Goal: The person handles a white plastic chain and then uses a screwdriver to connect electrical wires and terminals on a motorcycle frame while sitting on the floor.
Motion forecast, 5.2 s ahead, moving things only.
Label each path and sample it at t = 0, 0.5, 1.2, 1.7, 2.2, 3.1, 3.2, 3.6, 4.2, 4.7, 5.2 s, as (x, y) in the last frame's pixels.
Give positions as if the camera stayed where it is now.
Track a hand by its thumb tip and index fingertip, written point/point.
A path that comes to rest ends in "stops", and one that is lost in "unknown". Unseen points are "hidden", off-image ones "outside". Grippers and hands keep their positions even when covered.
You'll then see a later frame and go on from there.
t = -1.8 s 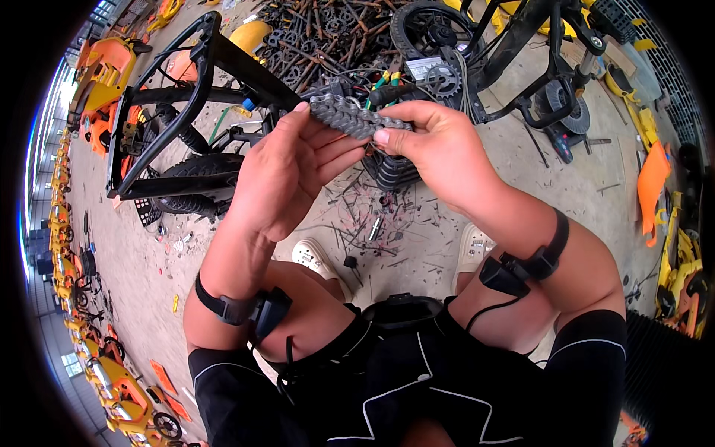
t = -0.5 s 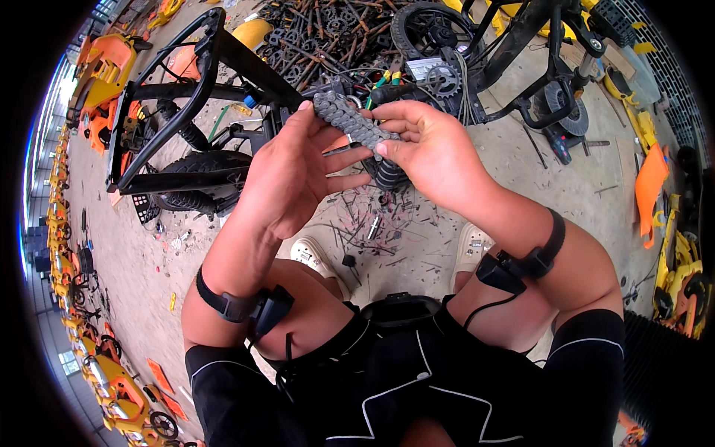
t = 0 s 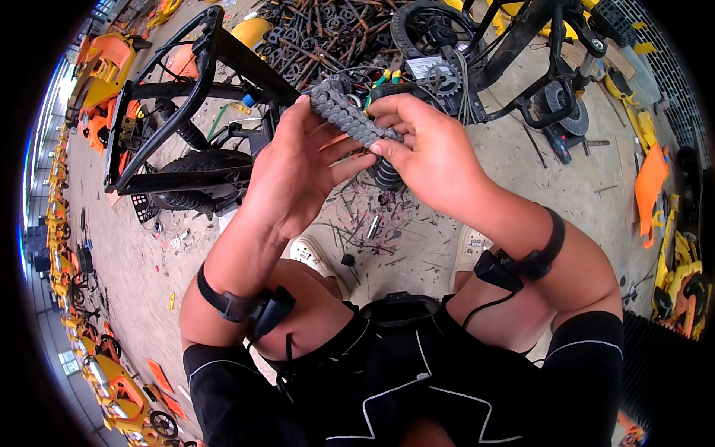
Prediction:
silver-white roller chain loop: (346, 116) (345, 116) (348, 111) (345, 107) (339, 107) (345, 107) (345, 108) (342, 109) (332, 107) (335, 107) (340, 109)
left hand: (305, 98)/(351, 101) (302, 96)/(348, 99) (295, 94)/(345, 93) (288, 93)/(341, 87) (283, 90)/(337, 86) (287, 88)/(348, 88) (288, 88)/(349, 88) (286, 89)/(346, 89) (274, 91)/(334, 85) (277, 89)/(336, 87) (286, 92)/(342, 89)
right hand: (379, 144)/(375, 111) (381, 138)/(374, 108) (395, 111)/(399, 88) (393, 117)/(394, 99) (395, 121)/(397, 102) (405, 116)/(407, 103) (403, 116)/(405, 103) (396, 118)/(398, 106) (391, 127)/(392, 95) (392, 121)/(397, 92) (392, 122)/(398, 96)

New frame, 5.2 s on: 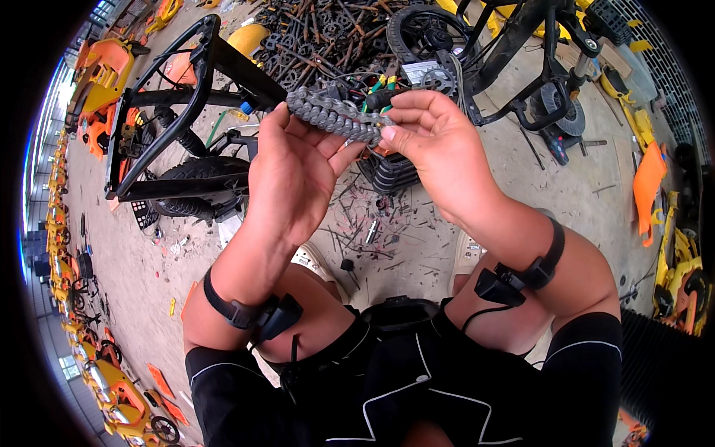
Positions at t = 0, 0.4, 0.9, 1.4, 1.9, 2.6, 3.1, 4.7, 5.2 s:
silver-white roller chain loop: (335, 117) (341, 117) (344, 140) (345, 133) (339, 136) (348, 123) (374, 74) (385, 137) (376, 138)
left hand: (282, 101)/(337, 97) (289, 98)/(345, 98) (312, 113)/(355, 113) (314, 111)/(355, 109) (310, 110)/(349, 108) (321, 104)/(353, 97) (355, 61)/(340, 18) (340, 113)/(358, 108) (333, 113)/(362, 110)
right hand: (386, 129)/(392, 103) (386, 130)/(388, 111) (377, 134)/(379, 119) (380, 131)/(383, 117) (369, 156)/(366, 136) (364, 158)/(366, 136) (394, 122)/(399, 98) (406, 163)/(413, 141) (393, 171)/(401, 149)

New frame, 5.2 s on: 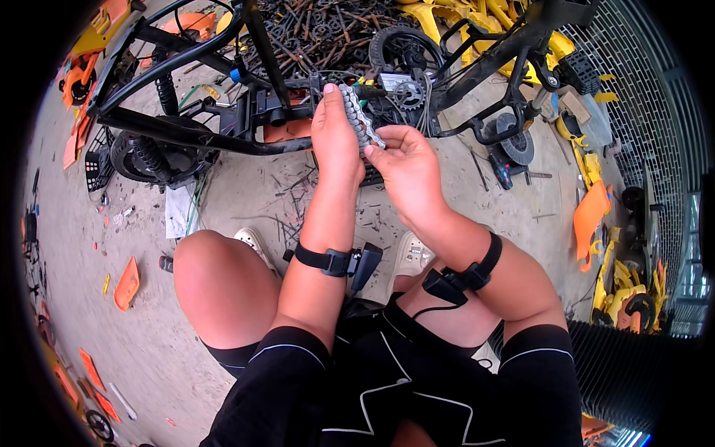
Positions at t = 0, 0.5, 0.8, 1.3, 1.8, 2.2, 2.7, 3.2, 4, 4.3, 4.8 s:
silver-white roller chain loop: (359, 117) (356, 120) (347, 124) (393, 146) (407, 153) (414, 150) (410, 149) (407, 151) (386, 141) (384, 139) (365, 136)
left hand: (328, 88)/(352, 92) (321, 92)/(348, 106) (316, 92)/(343, 111) (383, 100)/(396, 123) (397, 108)/(405, 130) (396, 107)/(403, 129) (397, 108)/(402, 127) (398, 109)/(404, 126) (369, 94)/(383, 114) (363, 95)/(378, 118) (339, 89)/(363, 107)
right hand: (367, 149)/(377, 132) (363, 155)/(368, 140) (366, 153)/(363, 141) (408, 135)/(407, 130) (417, 141)/(417, 138) (429, 128)/(430, 130) (421, 131)/(421, 117) (422, 128)/(420, 113) (388, 133)/(394, 140) (386, 147)/(392, 147) (370, 188)/(374, 165)

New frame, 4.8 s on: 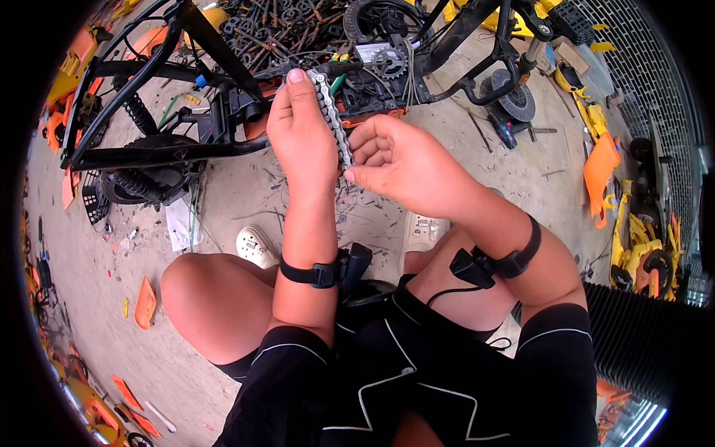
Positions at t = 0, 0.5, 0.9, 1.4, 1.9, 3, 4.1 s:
silver-white roller chain loop: (334, 118) (321, 114) (315, 115) (315, 117) (319, 118) (344, 125) (341, 129)
left hand: (294, 75)/(327, 87) (272, 82)/(307, 94) (263, 86)/(299, 95) (263, 88)/(298, 86) (271, 87)/(306, 89) (313, 76)/(339, 90) (317, 78)/(363, 81)
right hand: (350, 175)/(351, 149) (346, 159)/(351, 146) (343, 162)/(350, 148) (344, 163)/(350, 152) (348, 167)/(351, 156) (354, 188)/(361, 170) (353, 193)/(358, 177)

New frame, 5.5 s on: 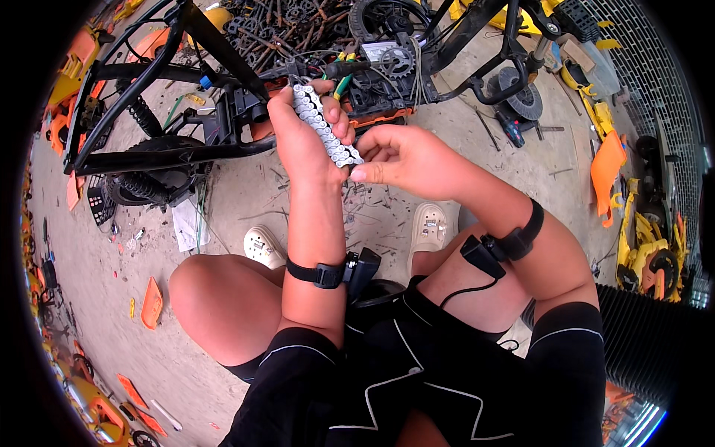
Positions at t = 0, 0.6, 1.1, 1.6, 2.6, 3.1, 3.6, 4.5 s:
silver-white roller chain loop: (323, 127) (317, 129) (323, 124) (333, 112) (359, 91) (360, 93) (371, 90) (377, 89)
left hand: (285, 91)/(327, 86) (279, 98)/(308, 94) (278, 95)/(305, 91) (275, 95)/(293, 76) (301, 84)/(325, 68) (300, 81)/(327, 62) (318, 80)/(332, 72) (325, 86)/(342, 92)
right hand: (356, 176)/(356, 162) (351, 171)/(361, 162) (362, 153)/(364, 139) (374, 132)/(372, 134) (417, 109)/(399, 137) (413, 108)/(403, 142) (425, 92)/(413, 130) (434, 76)/(419, 122)

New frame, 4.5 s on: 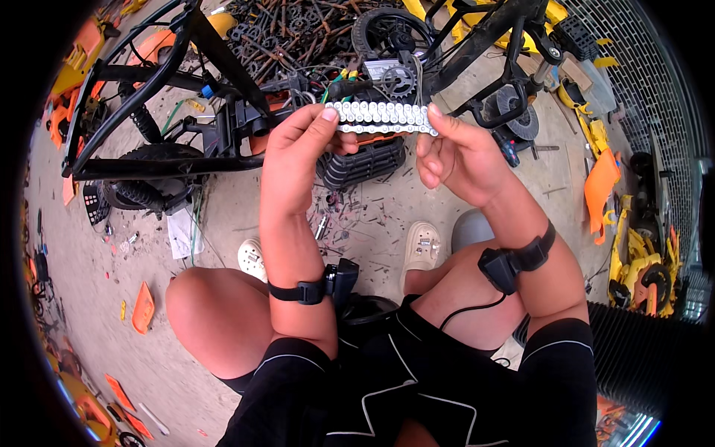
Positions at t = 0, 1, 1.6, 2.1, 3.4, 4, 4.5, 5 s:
silver-white roller chain loop: (381, 115) (386, 111) (389, 109) (386, 91) (425, 86) (404, 102) (393, 98) (388, 107)
left hand: (330, 109)/(345, 116) (351, 115)/(362, 123) (353, 113)/(364, 122) (331, 102)/(348, 112) (322, 101)/(340, 112) (302, 101)/(329, 94) (279, 101)/(313, 72) (282, 99)/(321, 59)
right hand: (437, 104)/(421, 150) (417, 105)/(420, 131) (429, 99)/(421, 123) (447, 77)/(424, 92) (524, 77)/(504, 83) (481, 69)/(451, 69) (480, 60)/(438, 61) (434, 73)/(417, 80)

